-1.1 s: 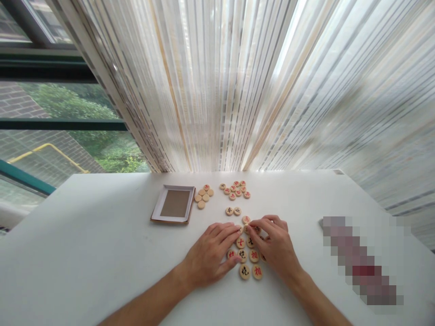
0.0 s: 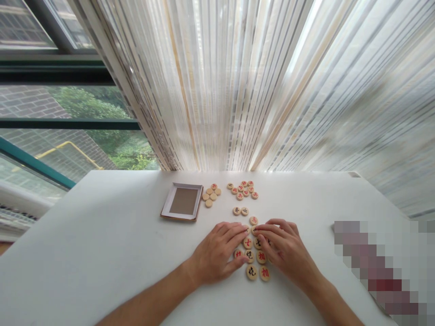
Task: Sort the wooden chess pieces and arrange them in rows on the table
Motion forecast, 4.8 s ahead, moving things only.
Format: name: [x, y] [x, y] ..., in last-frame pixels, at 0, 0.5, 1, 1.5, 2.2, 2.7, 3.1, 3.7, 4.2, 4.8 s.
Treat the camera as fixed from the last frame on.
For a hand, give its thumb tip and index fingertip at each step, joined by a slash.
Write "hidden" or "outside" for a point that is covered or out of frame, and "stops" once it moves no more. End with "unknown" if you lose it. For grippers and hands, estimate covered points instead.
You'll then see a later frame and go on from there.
left hand: [249, 261]/[253, 233] [249, 260]/[253, 234] [249, 261]/[253, 234] [248, 260]/[253, 234] [248, 260]/[253, 233] [244, 245]/[248, 224] [244, 231]/[252, 213] [236, 225]/[246, 213] [224, 222]/[240, 212] [235, 238]/[242, 217]
right hand: [261, 236]/[255, 235] [262, 237]/[253, 231] [262, 238]/[252, 233] [269, 233]/[259, 228] [267, 231]/[253, 222] [267, 230]/[253, 222] [267, 230]/[252, 220] [270, 229]/[256, 221] [270, 231]/[255, 223] [269, 245]/[252, 242]

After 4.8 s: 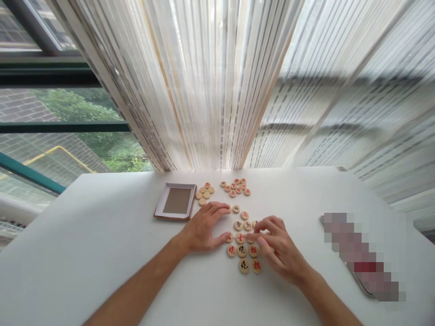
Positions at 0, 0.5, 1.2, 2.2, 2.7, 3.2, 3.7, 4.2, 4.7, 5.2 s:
round wooden chess piece with black character: [223, 184] [223, 184] [223, 184] [223, 184] [223, 184] [223, 181] [238, 240] [237, 261] stops
left hand: [228, 234]/[234, 213] [229, 235]/[235, 213] [227, 230]/[233, 210] [218, 203]/[225, 199] [223, 182]/[226, 177] [224, 183]/[225, 182] [244, 251]/[244, 235] [239, 272]/[240, 251] [236, 272]/[239, 255] [237, 274]/[241, 256]
right hand: [259, 238]/[244, 237] [246, 257]/[235, 262] [278, 219]/[262, 217] [269, 213]/[267, 208] [272, 214]/[268, 211] [273, 214]/[268, 212] [273, 228]/[266, 222] [251, 270]/[242, 261] [250, 271]/[240, 260] [252, 274]/[239, 269]

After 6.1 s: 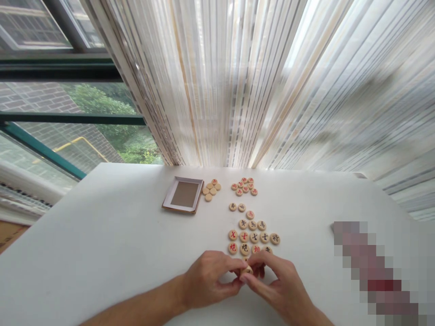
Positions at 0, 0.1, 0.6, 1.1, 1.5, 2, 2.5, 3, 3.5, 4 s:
round wooden chess piece with black character: [247, 271] [247, 269] [241, 265] [241, 258] [240, 261] [238, 267] [242, 263] [242, 261] [243, 275] [242, 264]
left hand: [239, 278]/[247, 267] [240, 279]/[248, 269] [235, 272]/[242, 256] [239, 271]/[243, 251] [239, 270]/[242, 253] [240, 275]/[237, 267] [234, 265]/[243, 254] [239, 271]/[243, 252] [241, 279]/[244, 270] [240, 274]/[242, 255]
right hand: [244, 272]/[247, 271] [243, 272]/[247, 273] [251, 265]/[243, 261] [249, 267]/[243, 255] [249, 270]/[243, 259] [243, 277]/[239, 272] [247, 270]/[242, 260] [250, 268]/[244, 257] [247, 269]/[247, 273] [251, 270]/[243, 258]

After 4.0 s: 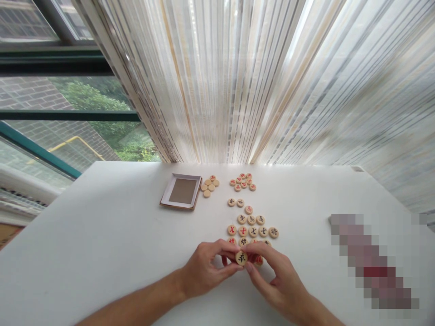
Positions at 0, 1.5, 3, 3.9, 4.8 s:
round wooden chess piece with black character: [241, 258] [238, 263] [224, 213] [230, 211] [230, 210]
left hand: [239, 268]/[241, 250] [233, 255]/[236, 256] [225, 218]/[224, 209] [229, 217]/[232, 214] [230, 216]/[233, 214]
right hand: [250, 264]/[242, 253] [246, 268]/[240, 260] [272, 229]/[269, 227] [280, 212]/[278, 214] [278, 212]/[277, 214]

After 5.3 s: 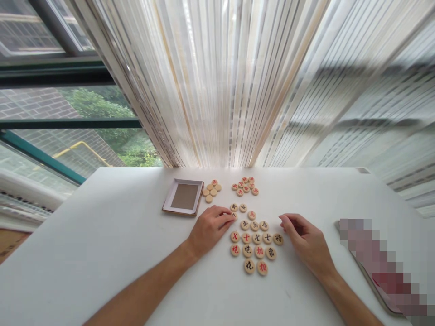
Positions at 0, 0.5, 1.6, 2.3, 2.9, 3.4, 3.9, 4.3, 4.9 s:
round wooden chess piece with red horse character: [251, 185] [251, 185] [251, 185] [253, 185] [254, 184] [270, 187] [247, 247] [245, 262] [249, 266]
left hand: [233, 221]/[237, 220] [233, 221]/[237, 219] [233, 222]/[237, 219] [257, 183]/[252, 184] [258, 187]/[252, 180] [274, 191]/[272, 185] [250, 255]/[248, 242] [244, 264]/[247, 251] [246, 276]/[249, 261]
right hand: [283, 219]/[281, 219] [283, 218]/[281, 219] [284, 217]/[281, 219] [287, 216]/[281, 219] [287, 216]/[281, 219] [289, 217]/[283, 215] [275, 245]/[269, 237] [254, 273]/[245, 260] [251, 277]/[250, 265]

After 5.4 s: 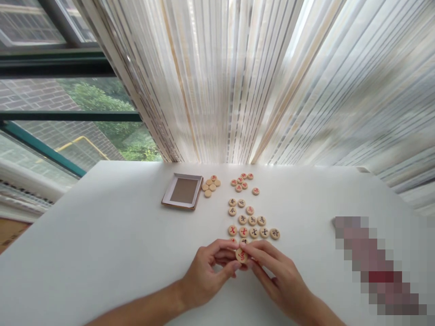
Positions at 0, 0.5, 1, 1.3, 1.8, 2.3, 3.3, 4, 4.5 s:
round wooden chess piece with red horse character: [241, 254] [241, 257] [242, 262] [246, 276] [228, 242] [240, 260] [240, 268] [240, 258] [246, 277]
left hand: [240, 265]/[240, 250] [241, 270]/[243, 250] [242, 275]/[245, 255] [242, 288]/[248, 272] [232, 251]/[228, 238] [241, 272]/[244, 254] [237, 262]/[239, 264] [240, 267]/[240, 252] [241, 289]/[247, 276]
right hand: [253, 263]/[239, 247] [250, 265]/[244, 257] [250, 266]/[245, 262] [242, 280]/[249, 277] [258, 255]/[250, 249] [250, 268]/[243, 257] [245, 274]/[241, 272] [251, 268]/[242, 254] [241, 279]/[249, 276]

